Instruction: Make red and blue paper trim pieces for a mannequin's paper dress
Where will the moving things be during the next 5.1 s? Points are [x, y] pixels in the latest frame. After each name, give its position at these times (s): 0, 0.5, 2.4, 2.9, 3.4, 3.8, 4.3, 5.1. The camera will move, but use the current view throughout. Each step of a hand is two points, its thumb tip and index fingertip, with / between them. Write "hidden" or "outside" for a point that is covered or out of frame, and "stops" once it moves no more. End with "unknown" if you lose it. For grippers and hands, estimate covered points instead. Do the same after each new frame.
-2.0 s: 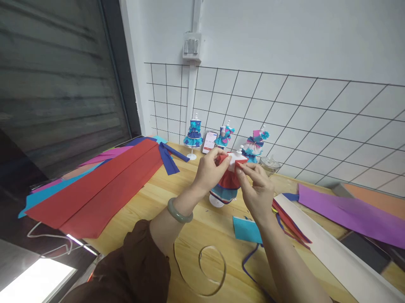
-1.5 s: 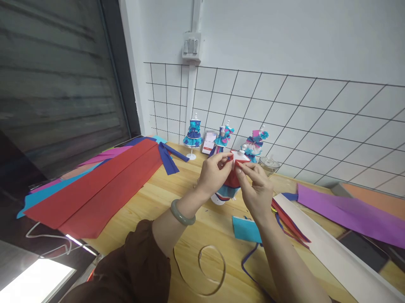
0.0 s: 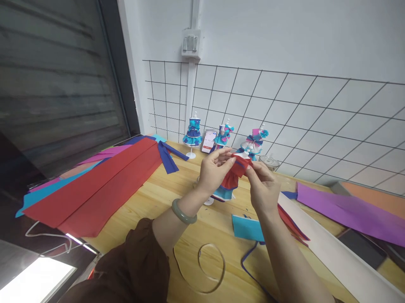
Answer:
red paper strip with blue trim: [239, 165] [239, 164] [239, 166] [233, 162] [233, 162] stops
left hand: [237, 159]/[234, 149] [238, 160]/[236, 151] [236, 163]/[234, 148] [237, 169]/[236, 148] [234, 169]/[235, 146] [238, 168]/[234, 146] [238, 169]/[235, 145] [236, 164]/[236, 146]
right hand: [247, 166]/[242, 164] [246, 167]/[242, 164] [247, 167]/[243, 165] [236, 172]/[232, 160] [230, 176]/[229, 158] [244, 171]/[237, 158] stops

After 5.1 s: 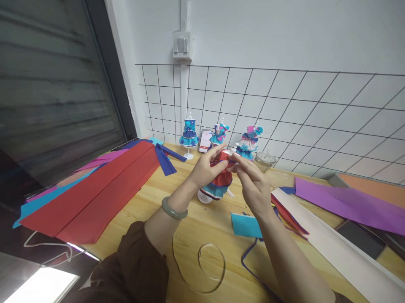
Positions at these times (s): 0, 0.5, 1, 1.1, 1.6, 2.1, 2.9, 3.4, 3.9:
left hand: [230, 162]/[229, 145] [227, 161]/[226, 145] [225, 160]/[222, 142] [226, 161]/[223, 143] [222, 159]/[218, 142] [221, 158]/[218, 142] [221, 159]/[221, 145] [223, 161]/[223, 146] [222, 157]/[226, 147]
right hand: [239, 169]/[232, 155] [244, 162]/[244, 156] [233, 165]/[236, 159] [232, 165]/[237, 159] [226, 170]/[231, 160] [232, 170]/[227, 170] [234, 172]/[226, 170] [239, 168]/[232, 164] [234, 169]/[228, 159]

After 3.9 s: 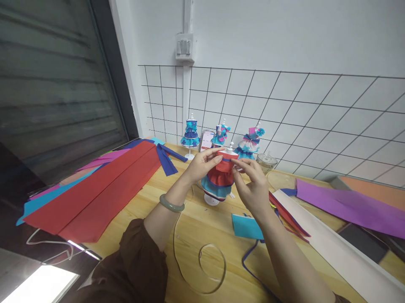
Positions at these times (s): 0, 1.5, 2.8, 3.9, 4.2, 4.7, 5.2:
red paper strip with blue trim: [227, 162] [224, 161] [230, 179] [235, 172] [233, 169] [224, 171] [223, 172]
small mannequin in red and blue paper dress: [220, 179] [216, 179] [217, 202] [215, 189] stops
left hand: [224, 158]/[227, 148] [219, 156]/[224, 148] [229, 168]/[229, 166] [221, 151]/[221, 153] [216, 147]/[216, 147] stops
right hand: [236, 170]/[230, 159] [239, 165]/[241, 156] [244, 168]/[237, 165] [252, 165]/[254, 165] [250, 164]/[248, 162] [237, 170]/[236, 160] [240, 168]/[237, 158]

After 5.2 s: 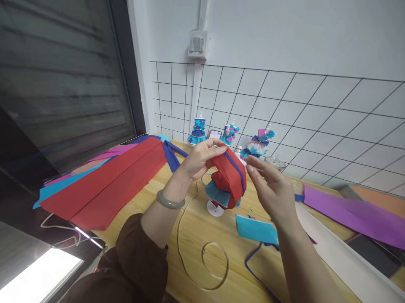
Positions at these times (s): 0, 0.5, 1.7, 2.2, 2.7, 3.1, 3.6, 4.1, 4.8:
red paper strip with blue trim: [232, 171] [237, 178] [241, 176] [240, 175] stops
left hand: [227, 147]/[224, 147] [229, 147]/[230, 143] [224, 161]/[221, 161] [222, 158]/[220, 160] [222, 156]/[220, 158] [222, 155]/[219, 159] [222, 155]/[219, 158] [220, 155]/[218, 157] [218, 153]/[216, 156]
right hand: [250, 168]/[247, 159] [244, 179]/[239, 176] [257, 174]/[259, 176] [254, 173]/[257, 177] [255, 170]/[258, 173] [256, 169]/[258, 173] [254, 170]/[258, 173] [253, 169]/[256, 172] [254, 172]/[257, 174]

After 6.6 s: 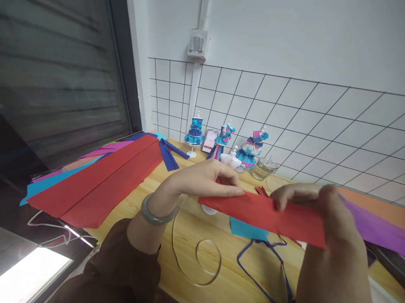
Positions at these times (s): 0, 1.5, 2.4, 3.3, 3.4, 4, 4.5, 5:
red paper strip with blue trim: [263, 214] [227, 143] [236, 165] [238, 171] stops
left hand: [244, 195]/[239, 200] [208, 139]/[208, 136] [216, 158]/[218, 147] [221, 157]/[224, 154] [221, 156]/[223, 155] [226, 161]/[224, 158] [226, 160]/[223, 161] [229, 161]/[225, 163]
right hand: [328, 184]/[279, 212] [249, 150]/[249, 146] [246, 169]/[248, 170] [249, 173]/[247, 162] [250, 173]/[245, 168] [240, 172]/[242, 176] [238, 175]/[234, 175] [239, 175]/[236, 166]

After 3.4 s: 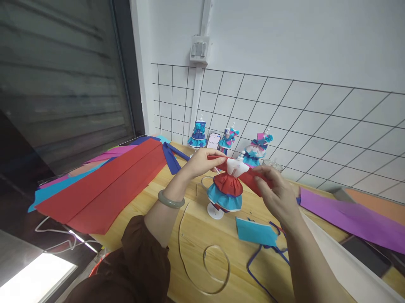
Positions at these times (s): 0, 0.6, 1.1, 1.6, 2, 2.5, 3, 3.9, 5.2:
red paper strip with blue trim: [246, 174] [246, 177] [247, 175] [247, 174] [231, 167] [234, 168] [239, 171] [236, 167] [229, 170]
small mannequin in red and blue paper dress: [227, 188] [227, 188] [227, 188] [227, 188] [231, 187] [233, 189] [234, 189] [229, 185] [217, 196]
left hand: [227, 160]/[229, 158] [232, 165]/[230, 162] [233, 164]/[229, 165] [236, 165]/[231, 167] [236, 165]/[231, 166] [242, 168]/[236, 169] [244, 166]/[238, 170] [237, 160]/[227, 158] [229, 160]/[224, 159]
right hand: [257, 177]/[252, 172] [248, 176]/[249, 180] [245, 180]/[242, 179] [247, 179]/[243, 170] [247, 181]/[244, 166] [253, 174]/[261, 159] [251, 175]/[259, 159] [248, 181]/[242, 173] [245, 181]/[245, 165]

